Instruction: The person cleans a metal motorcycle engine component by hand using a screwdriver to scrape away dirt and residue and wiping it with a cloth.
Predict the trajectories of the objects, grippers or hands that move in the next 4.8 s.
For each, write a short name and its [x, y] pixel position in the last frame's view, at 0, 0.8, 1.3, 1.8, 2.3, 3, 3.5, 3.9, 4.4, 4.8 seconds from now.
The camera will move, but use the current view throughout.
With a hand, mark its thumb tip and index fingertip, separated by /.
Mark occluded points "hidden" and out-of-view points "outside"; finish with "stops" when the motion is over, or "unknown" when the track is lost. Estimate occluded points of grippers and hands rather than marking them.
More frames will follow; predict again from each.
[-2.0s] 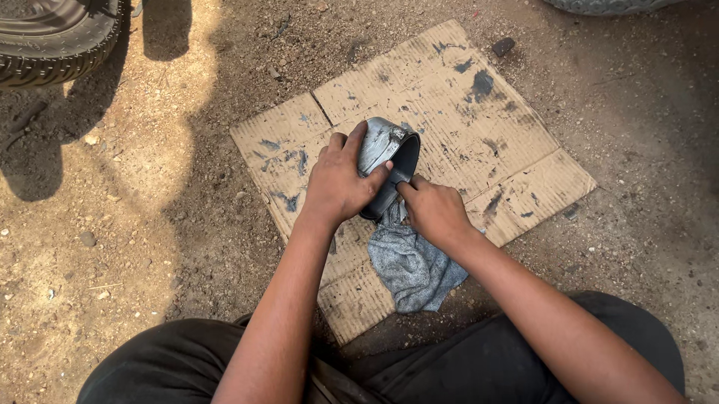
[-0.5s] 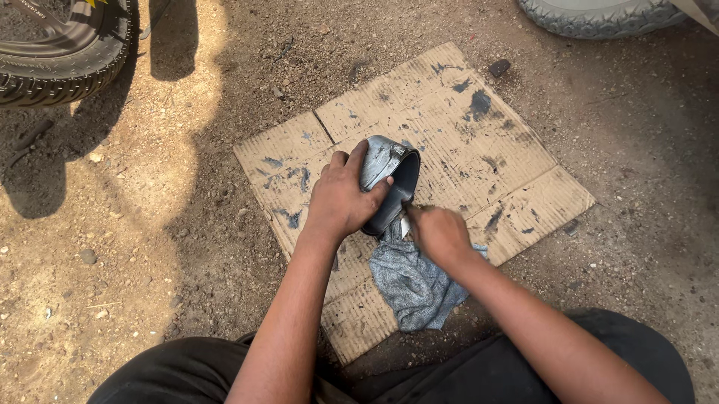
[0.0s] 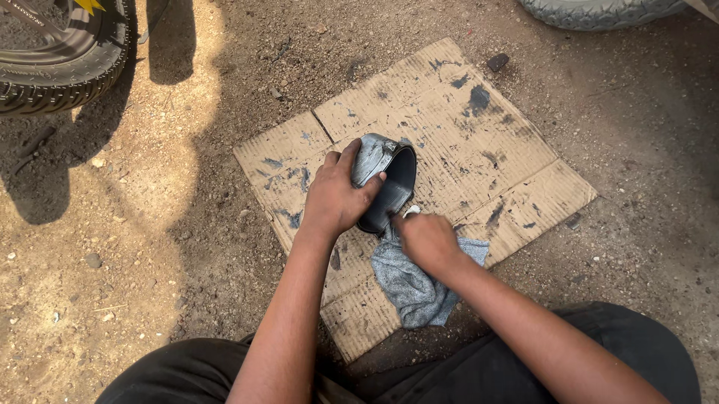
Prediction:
right hand: [404, 220]/[399, 212] [409, 236]/[401, 227] [416, 221]/[408, 207] [405, 225]/[395, 218] [414, 209]/[404, 204] [416, 201]/[418, 198] [424, 204]/[434, 208] [419, 208]/[432, 213] stops

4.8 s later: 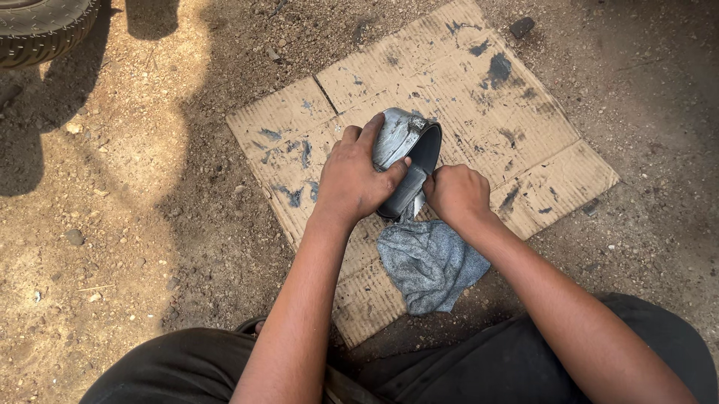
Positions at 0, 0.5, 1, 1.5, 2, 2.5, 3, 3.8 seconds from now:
metal engine cover: [407, 155] [407, 153] [401, 158] [395, 112] [390, 105] [409, 99] [381, 126] [400, 157]
small green-handled screwdriver: hidden hidden [455, 168] [489, 153] [494, 159] [517, 186] stops
blue-grey cloth rag: [429, 264] [429, 264] [429, 264] [429, 264] [429, 264] [435, 267] [447, 207] [461, 245]
left hand: [404, 166]/[375, 116] [405, 166]/[376, 114] [393, 176]/[353, 113] [359, 145]/[325, 79] [365, 142]/[319, 61] [348, 144]/[323, 56] [358, 144]/[340, 89] [376, 169]/[366, 121]
right hand: [427, 179]/[439, 188] [428, 177]/[441, 186] [450, 173]/[460, 186] [480, 155]/[485, 154] [481, 154]/[486, 153] [406, 250]/[431, 248] [450, 150]/[445, 138] [393, 214]/[373, 197]

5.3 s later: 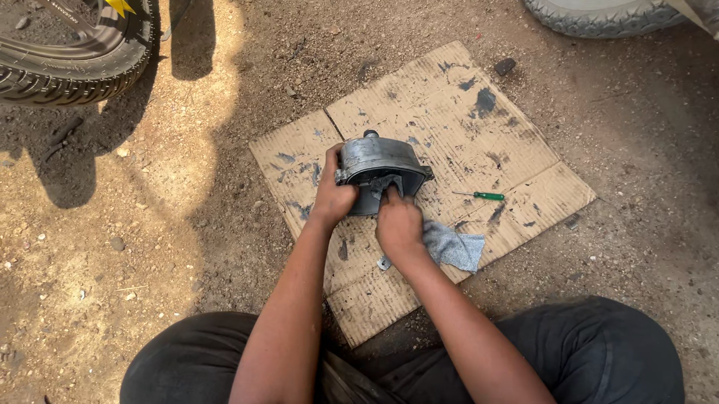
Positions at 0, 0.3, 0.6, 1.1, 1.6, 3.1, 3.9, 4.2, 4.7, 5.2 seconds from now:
metal engine cover: [380, 166] [379, 171] [383, 170] [381, 172] [381, 170] [368, 160] [344, 159] [351, 159] [347, 147] [347, 148]
blue-grey cloth rag: [446, 244] [444, 250] [439, 249] [434, 253] [430, 253] [394, 267] [414, 229] [422, 224] [416, 222] [396, 230]
left hand: [351, 186]/[346, 147] [356, 180]/[344, 152] [354, 181]/[341, 152] [347, 185]/[338, 153] [350, 182]/[336, 150] [334, 168]/[320, 155] [320, 171]/[323, 167] [324, 166]/[326, 172] [333, 157]/[319, 178] [331, 167]/[313, 163]
right hand: [388, 212]/[389, 203] [384, 218]/[383, 189] [373, 225]/[367, 200] [377, 236]/[375, 207] [385, 237]/[385, 199] [389, 226]/[378, 210] [395, 256]/[380, 252] [401, 266]/[396, 252] [405, 285]/[399, 266] [475, 203]/[479, 193]

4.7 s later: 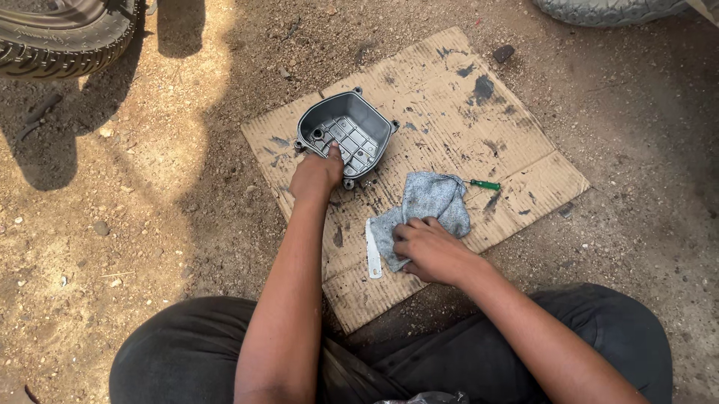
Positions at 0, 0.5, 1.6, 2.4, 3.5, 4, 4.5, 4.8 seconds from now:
metal engine cover: [346, 135] [345, 136] [405, 168] [398, 166] [400, 164] [384, 161] [374, 157] [375, 155]
small green-handled screwdriver: [481, 184] [479, 185] [421, 189] hidden [421, 182] [434, 191] [453, 204] [453, 204]
blue-grey cloth rag: [427, 209] [409, 216] [409, 216] [409, 216] [409, 216] [409, 216] [398, 221] [470, 143]
left hand: [331, 144]/[317, 166] [329, 155]/[310, 151] [401, 184]/[389, 128] [413, 173]/[376, 140] [411, 172]/[377, 143] [389, 160]/[361, 133] [380, 157]/[348, 126] [381, 154]/[349, 124]
right hand: [405, 275]/[399, 256] [474, 193]/[479, 183] [423, 192]/[430, 197] [404, 212]/[413, 223] [423, 186]/[429, 197] [476, 186]/[481, 180] [405, 239]/[400, 229] [486, 163]/[496, 147]

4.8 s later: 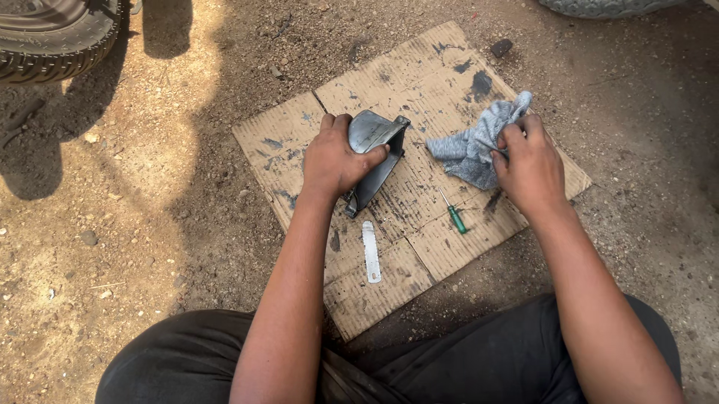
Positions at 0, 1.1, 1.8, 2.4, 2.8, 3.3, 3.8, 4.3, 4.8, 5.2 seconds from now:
metal engine cover: [376, 155] [392, 179] [395, 183] [395, 182] [397, 178] [400, 179] [398, 176] stops
small green-handled screwdriver: [454, 214] [420, 224] [410, 215] [386, 231] [396, 218] [408, 201] [421, 184] hidden hidden hidden
left hand: [382, 154]/[348, 123] [400, 174]/[373, 137] [406, 173]/[375, 142] [403, 173]/[374, 141] [407, 170]/[374, 139] [408, 174]/[376, 137] stops
right hand: [492, 162]/[502, 145] [411, 223]/[425, 225] [407, 209]/[429, 239] [383, 224]/[409, 245] [380, 226]/[407, 254] [397, 219]/[414, 228] [412, 187]/[434, 204] [419, 179]/[433, 189] stops

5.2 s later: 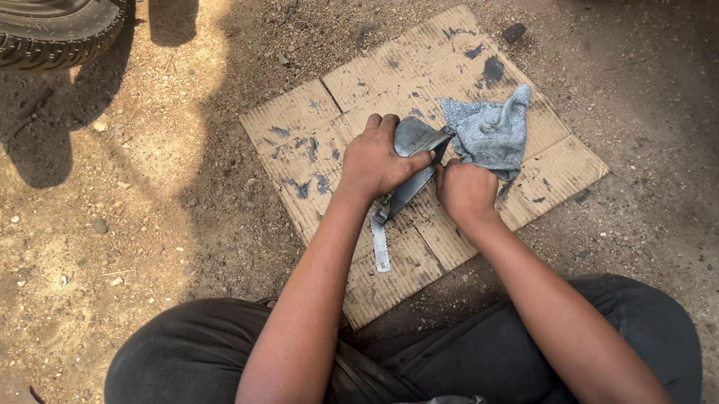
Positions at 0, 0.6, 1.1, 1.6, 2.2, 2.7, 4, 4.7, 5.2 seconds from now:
left hand: [428, 160]/[394, 122] [415, 152]/[387, 117] [410, 146]/[382, 116] [407, 142]/[379, 116] [410, 145]/[379, 117] [411, 145]/[380, 117] [406, 142]/[378, 120] [422, 152]/[390, 121] [422, 155]/[391, 118]
right hand: [433, 169]/[446, 182] [425, 187]/[435, 194] [405, 211]/[397, 208] [433, 185]/[424, 174] [412, 210]/[409, 213] [422, 194]/[419, 192] [431, 189]/[425, 188] [426, 210]/[419, 212] [427, 202]/[419, 195]

